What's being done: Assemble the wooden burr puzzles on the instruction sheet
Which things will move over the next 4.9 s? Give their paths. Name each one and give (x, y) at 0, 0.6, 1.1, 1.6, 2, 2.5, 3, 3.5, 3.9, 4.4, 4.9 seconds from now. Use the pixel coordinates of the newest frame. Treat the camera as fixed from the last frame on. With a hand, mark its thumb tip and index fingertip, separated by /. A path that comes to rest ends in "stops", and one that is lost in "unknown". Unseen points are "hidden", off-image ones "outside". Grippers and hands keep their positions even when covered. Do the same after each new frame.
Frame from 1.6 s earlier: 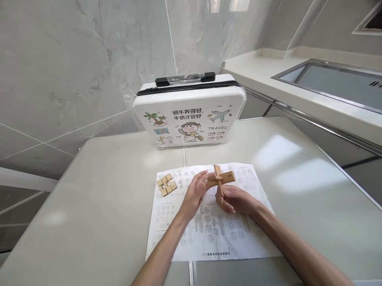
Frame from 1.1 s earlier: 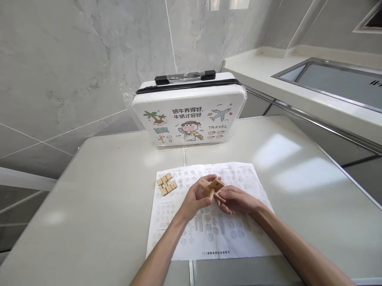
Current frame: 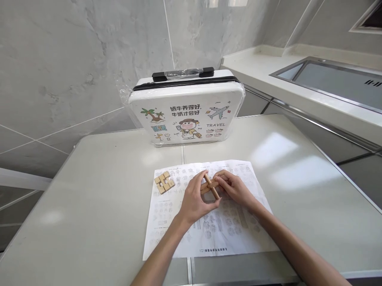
brown wooden slat with closed slot: (212, 187) (214, 189) (212, 186) (201, 178) (203, 178) (206, 179) (210, 184) (213, 185) (213, 183) (212, 184) (209, 182)
brown wooden slat with side notch: (208, 186) (211, 187) (224, 172) (211, 173) stops
brown wooden slat with side notch: (209, 188) (211, 188) (210, 182) (198, 179) (200, 179) (203, 181) (208, 184) (216, 185) (221, 186) stops
left hand: (221, 200)/(209, 171) (221, 203)/(212, 173) (222, 202)/(204, 170) (189, 178)/(205, 171) (194, 178)/(207, 172) (202, 183)/(209, 171) (213, 195)/(211, 173) (219, 201)/(215, 173) (212, 184)/(216, 175) stops
right hand: (216, 177)/(214, 182) (217, 176)/(215, 181) (228, 167)/(224, 173) (217, 175)/(218, 174) (216, 177)/(216, 178) (219, 179)/(218, 169) (214, 187)/(208, 178) (215, 184)/(211, 183) (213, 188)/(212, 182) (211, 191)/(212, 185) (212, 191)/(212, 183)

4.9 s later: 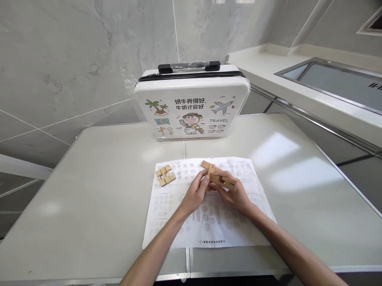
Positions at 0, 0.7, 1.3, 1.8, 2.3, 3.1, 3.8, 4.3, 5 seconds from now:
brown wooden slat with closed slot: (209, 176) (207, 175) (208, 175) (192, 168) (196, 173) (196, 174) (182, 176) (171, 177) (172, 179)
brown wooden slat with side notch: (210, 167) (210, 167) (210, 167) (210, 167) (210, 167) (204, 174) hidden hidden (179, 176)
brown wooden slat with side notch: (223, 181) (221, 183) (222, 184) (229, 166) (223, 163) (213, 169) (194, 165) (180, 162) (183, 166)
left hand: (210, 176)/(214, 168) (210, 178)/(215, 165) (208, 177)/(213, 165) (192, 167)/(193, 176) (196, 174)/(194, 166) (195, 174)/(193, 166) (202, 179)/(204, 170) (191, 173)/(196, 167) (217, 196)/(218, 198)
right hand: (212, 184)/(212, 177) (212, 184)/(211, 177) (214, 184)/(213, 177) (225, 167)/(222, 166) (226, 163)/(224, 164) (217, 171)/(217, 168) (213, 180)/(205, 174) (214, 179)/(207, 174) (214, 179)/(208, 180)

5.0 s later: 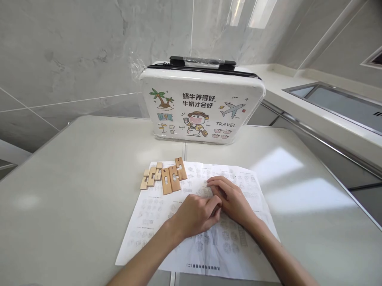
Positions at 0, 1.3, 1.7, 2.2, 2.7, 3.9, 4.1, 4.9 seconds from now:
left hand: (216, 208)/(217, 211) (216, 207)/(215, 211) (216, 207)/(216, 210) (216, 207)/(215, 210) (216, 207)/(216, 210) (215, 207)/(215, 210) (215, 207)/(215, 210) (154, 174)/(153, 165)

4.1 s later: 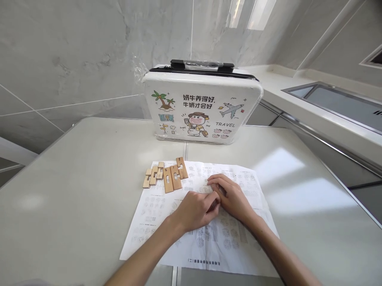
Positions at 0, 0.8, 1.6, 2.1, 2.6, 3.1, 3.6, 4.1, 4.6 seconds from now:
pale notched wooden block: (147, 179) (148, 174) (153, 174) (191, 197) (207, 195) (199, 195) (200, 185) (204, 192) (202, 188)
pale notched wooden block: (153, 176) (155, 171) (159, 171) (202, 198) (217, 194) (211, 190) (209, 194) stops
pale notched wooden block: (161, 171) (161, 171) (162, 168) (204, 193) (218, 190) (215, 189) (222, 177) (218, 176) (213, 180)
left hand: (215, 205)/(215, 208) (156, 173)/(155, 165) (164, 174)/(162, 162) (208, 206)/(203, 176) (225, 201)/(221, 181) (206, 211)/(208, 179) (192, 182)/(201, 175) (197, 196)/(205, 182) (192, 188)/(204, 178)
right hand: (215, 186)/(208, 187) (215, 185)/(208, 186) (215, 184)/(209, 186) (217, 181)/(211, 181) (220, 177)/(216, 177) (213, 185)/(210, 180) (223, 173)/(216, 178) (225, 172)/(224, 181) (221, 181)/(217, 184)

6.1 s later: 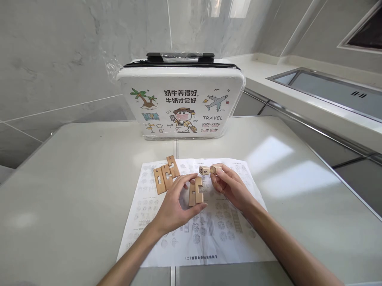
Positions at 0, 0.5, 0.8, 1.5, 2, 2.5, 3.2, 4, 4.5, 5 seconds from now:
pale notched wooden block: (199, 191) (196, 188) (198, 189) (199, 194) (198, 196) (197, 188) (194, 183) (192, 181) (196, 185) (197, 186)
pale notched wooden block: (192, 195) (192, 195) (192, 195) (192, 195) (192, 195) (192, 195) (196, 193) (201, 192) (203, 188) (204, 187)
pale notched wooden block: (208, 171) (204, 179) (202, 184) (199, 190) (201, 194) (194, 182) (191, 180) (189, 178) (194, 182) (195, 182)
left hand: (206, 205)/(198, 176) (202, 202)/(194, 176) (205, 203)/(193, 177) (208, 210)/(201, 183) (208, 214)/(202, 186) (204, 202)/(191, 176) (201, 197)/(188, 174) (199, 193)/(186, 173) (204, 200)/(192, 176) (203, 201)/(192, 177)
right hand: (216, 168)/(212, 174) (212, 174)/(210, 182) (208, 182)/(207, 187) (205, 182)/(212, 195) (205, 181)/(216, 204) (210, 176)/(210, 196) (196, 204)/(190, 188) (200, 196)/(196, 182) (206, 185)/(200, 183) (205, 182)/(200, 184)

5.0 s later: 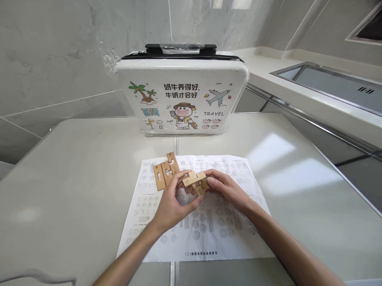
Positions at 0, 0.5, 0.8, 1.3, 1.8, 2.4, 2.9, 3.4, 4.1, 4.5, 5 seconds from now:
pale notched wooden block: (204, 184) (206, 182) (206, 182) (204, 184) (206, 184) (210, 177) (216, 172) (214, 173) (212, 174) (205, 183) (202, 190)
left hand: (203, 198)/(192, 174) (203, 197)/(191, 173) (203, 196)/(191, 173) (203, 197)/(191, 173) (201, 195)/(188, 171) (199, 193)/(186, 170) (199, 194)/(186, 170) (200, 193)/(187, 170) (201, 195)/(188, 171) (207, 199)/(193, 175) (206, 201)/(190, 182)
right hand: (206, 179)/(200, 181) (207, 175)/(200, 181) (207, 176)/(200, 181) (207, 178)/(199, 179) (210, 180)/(196, 178) (217, 176)/(203, 172) (219, 161)/(211, 181) (214, 176)/(212, 178) (217, 167)/(215, 174) (209, 179)/(204, 172) (206, 182)/(195, 173)

